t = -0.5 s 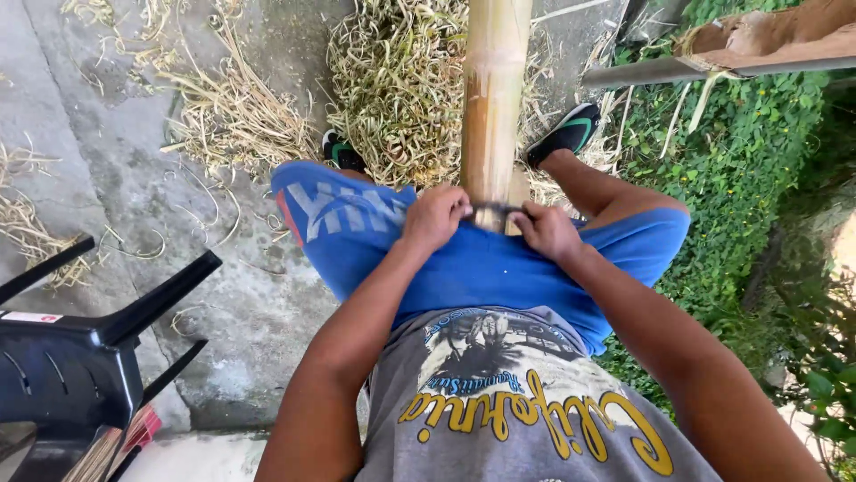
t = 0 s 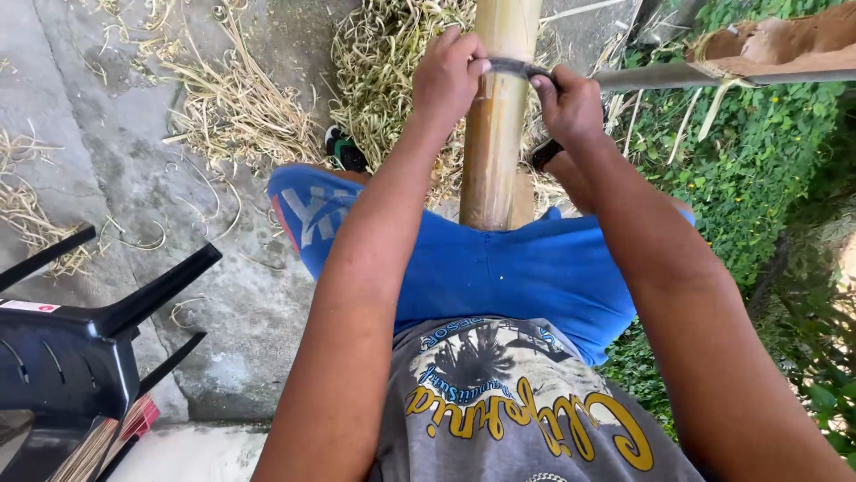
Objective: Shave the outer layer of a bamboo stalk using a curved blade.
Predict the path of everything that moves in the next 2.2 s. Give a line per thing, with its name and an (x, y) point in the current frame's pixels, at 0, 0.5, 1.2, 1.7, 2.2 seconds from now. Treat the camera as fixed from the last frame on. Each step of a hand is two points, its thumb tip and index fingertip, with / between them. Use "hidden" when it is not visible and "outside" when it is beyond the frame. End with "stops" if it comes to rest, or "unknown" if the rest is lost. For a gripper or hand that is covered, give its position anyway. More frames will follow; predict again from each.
curved metal blade: (514, 67) (504, 124) (513, 107) (509, 114) (505, 174)
left hand: (486, 63)/(477, 62) (480, 120)/(466, 120) (486, 101)/(479, 105) (484, 111)/(473, 113) (479, 173)/(476, 171)
right hand: (534, 78)/(546, 95) (522, 133)/(544, 146) (534, 118)/(548, 133) (526, 126)/(547, 138) (524, 179)/(538, 188)

